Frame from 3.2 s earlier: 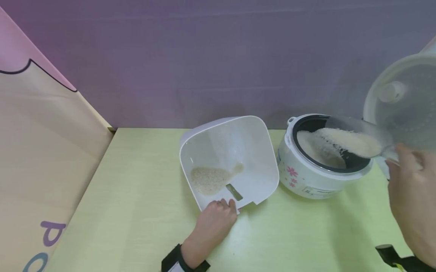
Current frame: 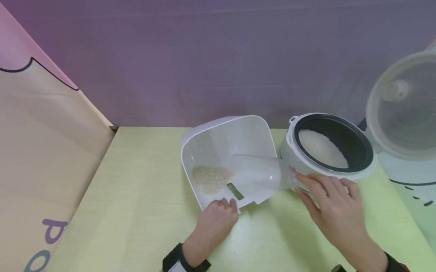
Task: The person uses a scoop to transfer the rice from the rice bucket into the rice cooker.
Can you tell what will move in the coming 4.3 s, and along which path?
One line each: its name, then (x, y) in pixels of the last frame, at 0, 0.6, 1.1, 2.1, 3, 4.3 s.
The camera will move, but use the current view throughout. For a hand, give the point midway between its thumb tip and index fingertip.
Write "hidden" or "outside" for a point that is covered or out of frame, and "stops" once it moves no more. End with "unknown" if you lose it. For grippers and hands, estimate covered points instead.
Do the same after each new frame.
clear plastic scoop: (264, 172) (253, 167) (248, 165) (237, 172) (223, 180) (216, 170)
right hand: (299, 182) (275, 175) (265, 170) (260, 173) (245, 180) (239, 176)

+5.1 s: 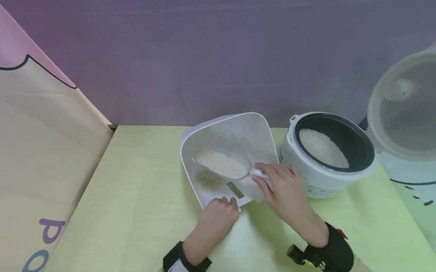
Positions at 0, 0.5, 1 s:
clear plastic scoop: (230, 165) (257, 164) (302, 152)
right hand: (256, 172) (287, 173) (335, 168)

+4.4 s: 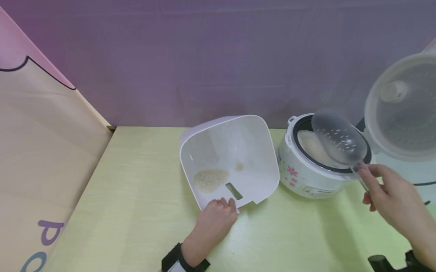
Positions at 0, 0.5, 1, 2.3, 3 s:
clear plastic scoop: (341, 141) (346, 136) (275, 167) (247, 167) (239, 170)
right hand: (361, 171) (358, 169) (306, 187) (268, 172) (262, 167)

